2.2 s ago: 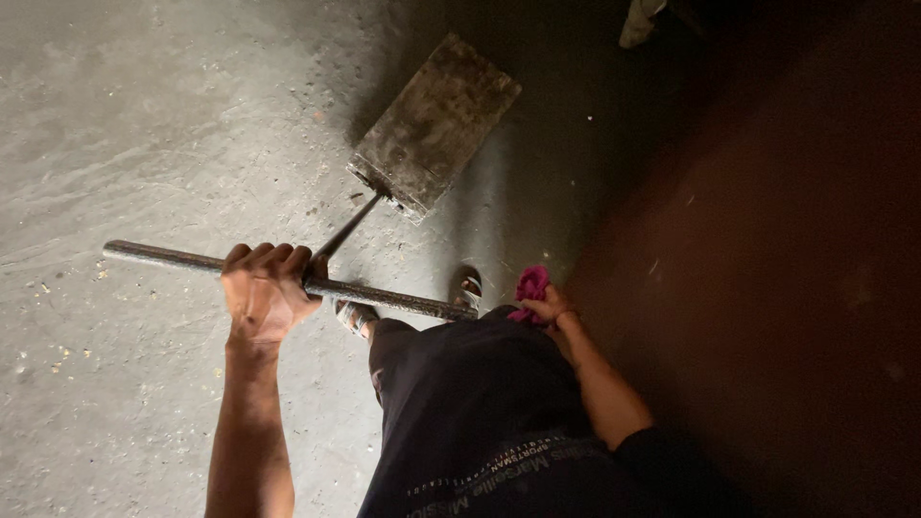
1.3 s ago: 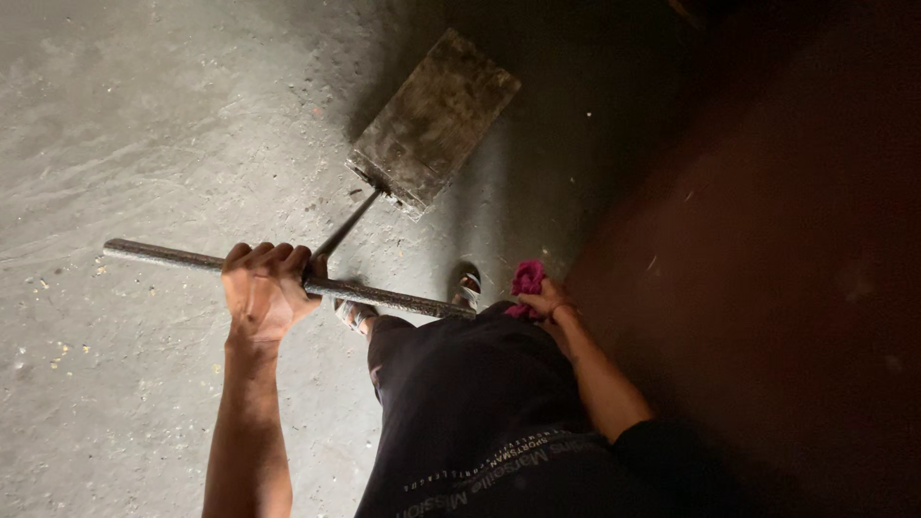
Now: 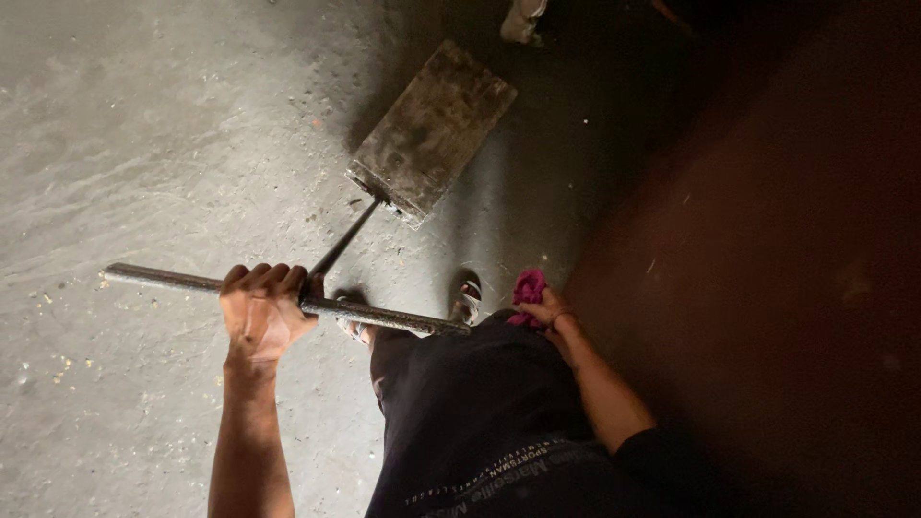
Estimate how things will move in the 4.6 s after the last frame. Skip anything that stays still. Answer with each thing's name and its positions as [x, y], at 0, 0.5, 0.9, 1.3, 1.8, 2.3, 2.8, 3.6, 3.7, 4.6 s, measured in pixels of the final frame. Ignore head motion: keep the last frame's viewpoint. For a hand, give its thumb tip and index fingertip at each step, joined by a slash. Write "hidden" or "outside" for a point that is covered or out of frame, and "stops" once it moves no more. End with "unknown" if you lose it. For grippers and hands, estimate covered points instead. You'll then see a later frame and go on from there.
metal trolley with T-shaped handle: [354, 229] [362, 222] [365, 220] [359, 224] [359, 228] [361, 227] [372, 216] [375, 217] [381, 215] [402, 200]
pink cloth: [528, 291] [530, 290] [527, 288] [526, 289] [529, 292] [532, 290] [540, 282] [532, 286] [532, 283] [540, 269]
left hand: [313, 274]/[298, 291] [307, 265]/[296, 290] [308, 268]/[295, 285] [306, 267]/[293, 288] [304, 275]/[291, 294] [308, 269]/[296, 290] [321, 261]/[308, 278] [307, 266]/[298, 283] [311, 263]/[301, 282] [333, 238]/[322, 258]
right hand: [505, 301]/[517, 277] [506, 300]/[520, 286] [506, 300]/[522, 285] [504, 300]/[519, 285] [508, 302]/[522, 285] [510, 302]/[522, 288] [517, 293]/[525, 274] [508, 296]/[533, 280] [511, 296]/[535, 283] [522, 281]/[544, 273]

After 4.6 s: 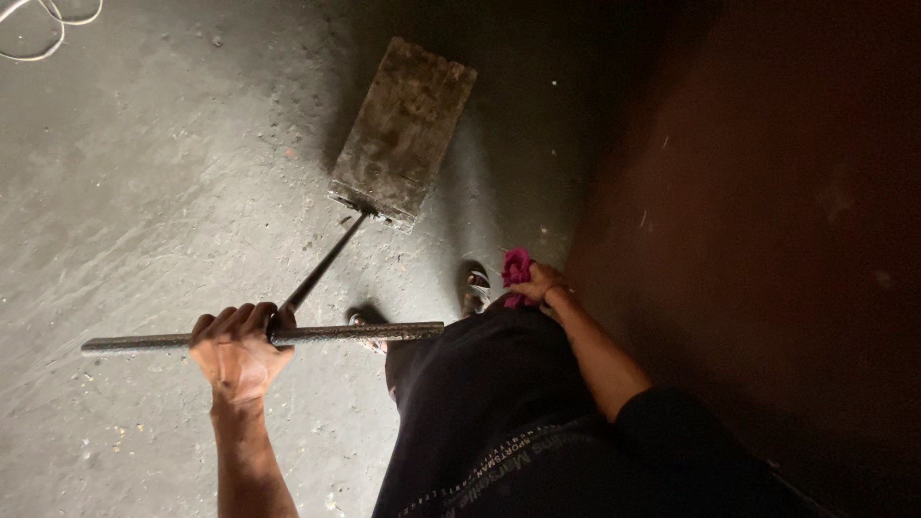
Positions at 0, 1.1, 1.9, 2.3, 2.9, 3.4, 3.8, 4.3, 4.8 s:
left hand: [277, 300]/[271, 321] [274, 306]/[269, 328] [277, 292]/[271, 311] [281, 280]/[275, 300] [292, 280]/[283, 304] [291, 296]/[284, 314] [290, 288]/[284, 316] [294, 281]/[288, 310] [292, 290]/[284, 316]

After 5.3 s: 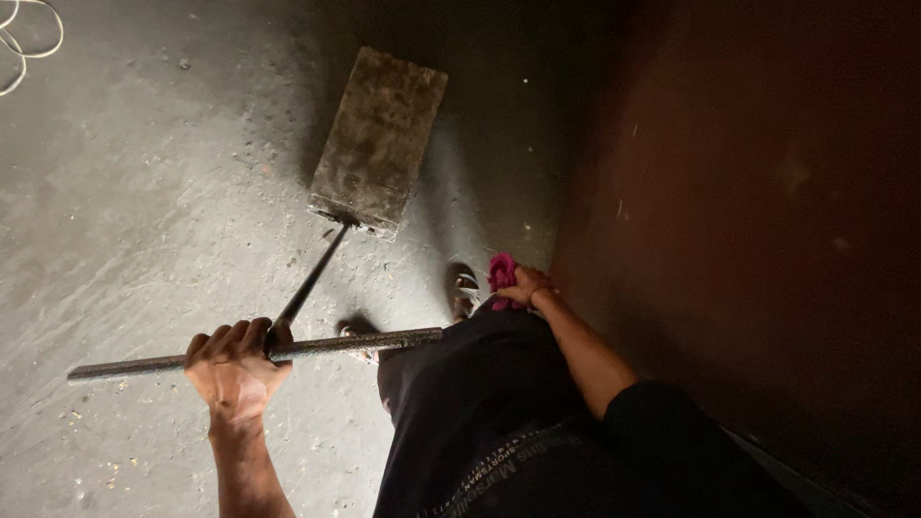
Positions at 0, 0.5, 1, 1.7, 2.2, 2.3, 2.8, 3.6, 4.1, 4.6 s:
metal trolley with T-shaped handle: [327, 256] [325, 257] [327, 253] [336, 237] [324, 240] [322, 239] [312, 234] [236, 280] [221, 283] [283, 265]
pink cloth: [501, 275] [499, 274] [501, 273] [511, 262] [507, 243] [507, 220] [355, 334] [286, 333] [275, 336] [312, 351]
left hand: [269, 317]/[267, 341] [272, 318]/[266, 343] [270, 308]/[267, 335] [281, 289]/[279, 316] [288, 295]/[284, 320] [292, 294]/[286, 324] [316, 290]/[302, 305] [241, 343]/[230, 317] [239, 336]/[229, 318] [266, 334]/[269, 332]
right hand: [489, 295]/[507, 276] [487, 294]/[508, 277] [487, 294]/[507, 276] [495, 281]/[518, 264] [488, 266]/[500, 246] [485, 251]/[492, 225] [362, 360]/[345, 305] [284, 370]/[288, 317] [274, 367]/[268, 324] [311, 386]/[316, 334]

